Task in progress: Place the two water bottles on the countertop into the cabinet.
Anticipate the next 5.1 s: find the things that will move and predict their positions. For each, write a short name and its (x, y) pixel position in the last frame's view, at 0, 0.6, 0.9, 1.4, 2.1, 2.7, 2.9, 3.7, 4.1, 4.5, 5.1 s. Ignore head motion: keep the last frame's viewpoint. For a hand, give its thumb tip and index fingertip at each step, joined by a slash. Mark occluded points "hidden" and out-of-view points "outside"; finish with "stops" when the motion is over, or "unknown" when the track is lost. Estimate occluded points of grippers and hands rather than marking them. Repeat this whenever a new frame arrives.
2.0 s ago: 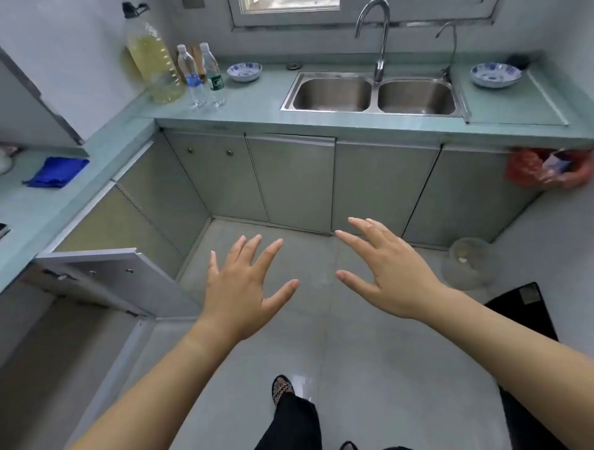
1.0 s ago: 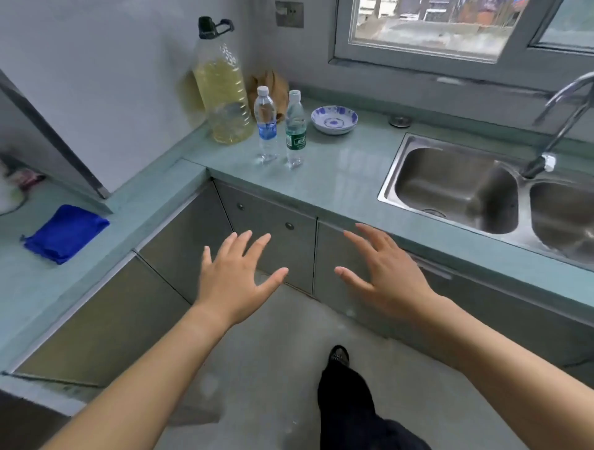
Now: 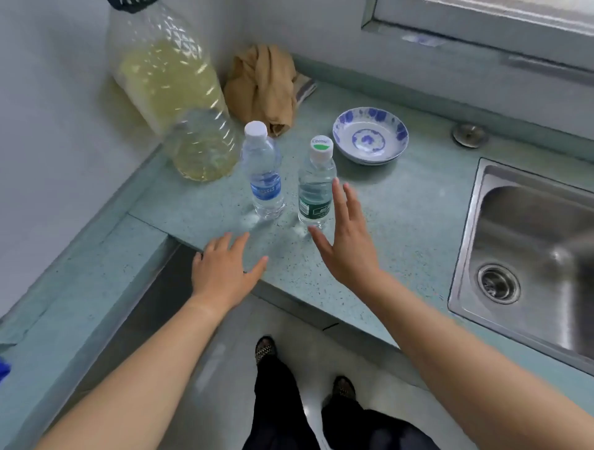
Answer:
blue-label water bottle: (265, 176) (265, 176) (265, 176) (265, 176) (308, 169) (302, 244) (296, 283) outside hidden hidden hidden
green-label water bottle: (316, 186) (312, 163) (309, 177) (319, 218) (363, 229) (381, 257) (372, 271) outside outside outside outside
left hand: (264, 255)/(243, 228) (254, 227)/(251, 203) (253, 229)/(251, 205) (246, 214)/(248, 188) (316, 176)/(298, 160) (313, 236)/(282, 210) (304, 272)/(270, 248) outside unknown
right hand: (310, 223)/(337, 176) (296, 177)/(328, 145) (293, 177)/(324, 146) (306, 210)/(334, 179) (353, 213)/(388, 183) (374, 242)/(391, 207) (364, 259)/(372, 222) outside outside unknown

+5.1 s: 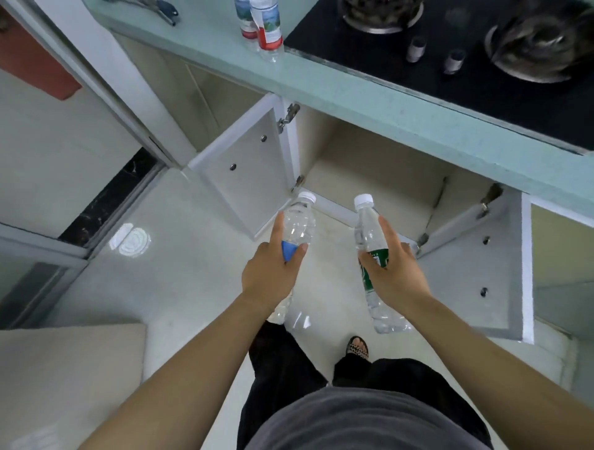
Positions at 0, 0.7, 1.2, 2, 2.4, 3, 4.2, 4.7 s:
blue-label water bottle: (291, 251) (288, 179) (310, 184) (320, 187) (322, 183) (333, 165) (325, 167) (325, 167)
green-label water bottle: (376, 264) (352, 209) (351, 208) (348, 205) (351, 208) (350, 209) (352, 201) (348, 175)
left hand: (302, 240)/(277, 208) (297, 172)/(283, 147) (317, 179)/(309, 163) (326, 185)/(321, 171) (328, 181)/(323, 168) (338, 169)/(332, 153) (321, 197)/(321, 187) (320, 196)/(321, 186)
right hand: (361, 248)/(377, 213) (340, 186)/(357, 161) (344, 192)/(355, 176) (342, 200)/(352, 188) (346, 201)/(357, 192) (346, 202)/(358, 192) (343, 196)/(353, 184) (339, 179)/(352, 167)

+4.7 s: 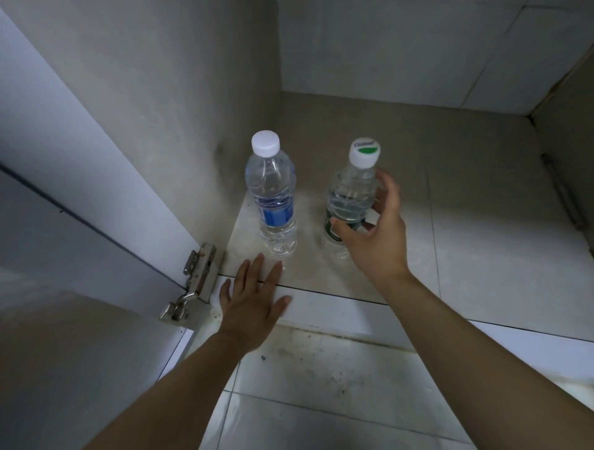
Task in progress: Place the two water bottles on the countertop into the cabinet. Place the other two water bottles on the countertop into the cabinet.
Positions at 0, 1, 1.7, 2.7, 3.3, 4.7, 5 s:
left hand: (287, 296)/(278, 258) (430, 409)/(352, 256) unknown
right hand: (333, 221)/(371, 170) (518, 375)/(529, 258) unknown

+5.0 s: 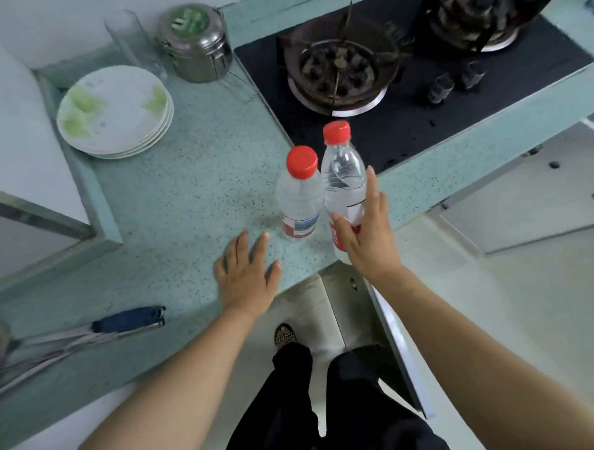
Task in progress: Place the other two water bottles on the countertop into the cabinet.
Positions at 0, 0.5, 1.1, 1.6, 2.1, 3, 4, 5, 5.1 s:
red-capped water bottle: (344, 195) (383, 236) (438, 260) (508, 355) outside outside (591, 196) (405, 213) (402, 213)
red-capped water bottle: (300, 198) (300, 198) (338, 187) (410, 306) outside outside (524, 221) (377, 222) (375, 221)
left hand: (276, 260)/(263, 233) (306, 215)/(278, 165) (357, 178)/(342, 138) (456, 304)/(438, 248) outside outside (544, 199)/(509, 184) (386, 213)/(371, 206) (383, 213)/(368, 205)
right hand: (334, 211)/(372, 166) (372, 235)/(411, 197) (431, 251)/(475, 218) (507, 342)/(560, 319) outside outside (585, 193)/(577, 166) (401, 211)/(403, 198) (398, 211)/(400, 197)

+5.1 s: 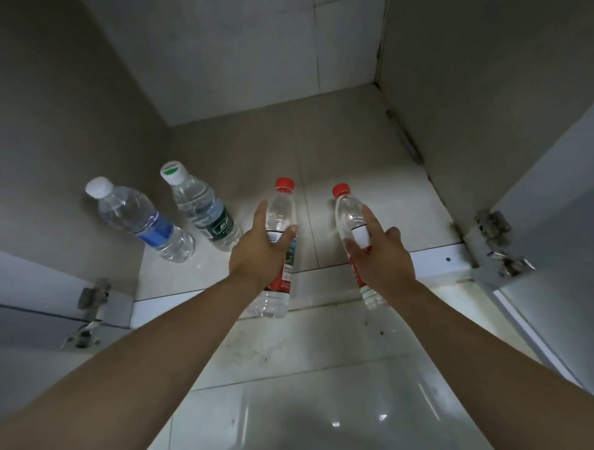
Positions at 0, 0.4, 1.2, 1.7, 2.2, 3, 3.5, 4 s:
red-capped water bottle: (358, 244) (357, 239) (359, 233) (361, 239) (315, 169) (318, 182) stops
red-capped water bottle: (279, 247) (279, 196) (256, 168) (250, 171) stops
left hand: (293, 223)/(263, 196) (295, 182)/(266, 152) (278, 186)/(231, 153) (288, 267)/(284, 241) (284, 266)/(284, 245) (293, 263)/(285, 241) (278, 235)/(263, 168) unknown
right hand: (345, 235)/(366, 201) (350, 238)/(366, 210) (354, 237)/(374, 208) (350, 244)/(375, 212) (303, 192)/(326, 150) (318, 230)/(345, 196) (389, 237)/(432, 172) unknown

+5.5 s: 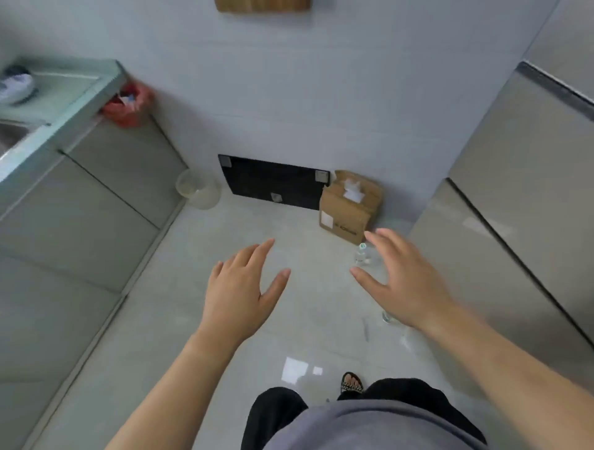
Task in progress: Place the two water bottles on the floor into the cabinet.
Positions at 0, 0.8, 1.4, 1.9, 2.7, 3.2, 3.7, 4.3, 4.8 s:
green-label water bottle: (391, 317) (391, 317) (391, 317) (391, 317) (390, 319) (368, 310) (360, 300) (360, 308) (349, 310)
water bottle with white and green label: (363, 255) (363, 255) (363, 255) (363, 255) (363, 255) (363, 255) (363, 255) (365, 275) (327, 282)
left hand: (287, 268)/(272, 239) (372, 207)/(381, 197) (367, 296)/(372, 290) (364, 307)/(373, 301) (364, 306)/(373, 301) (353, 294)/(361, 289) (356, 259)/(358, 244) (364, 279)/(371, 267) (334, 281)/(335, 272)
right hand: (352, 266)/(366, 229) (391, 244)/(416, 245) (380, 313)/(393, 314) (380, 314)/(397, 321) (382, 313)/(400, 322) (366, 304)/(383, 308) (359, 293)/(375, 295) (360, 302)/(376, 304) (349, 301)/(366, 307)

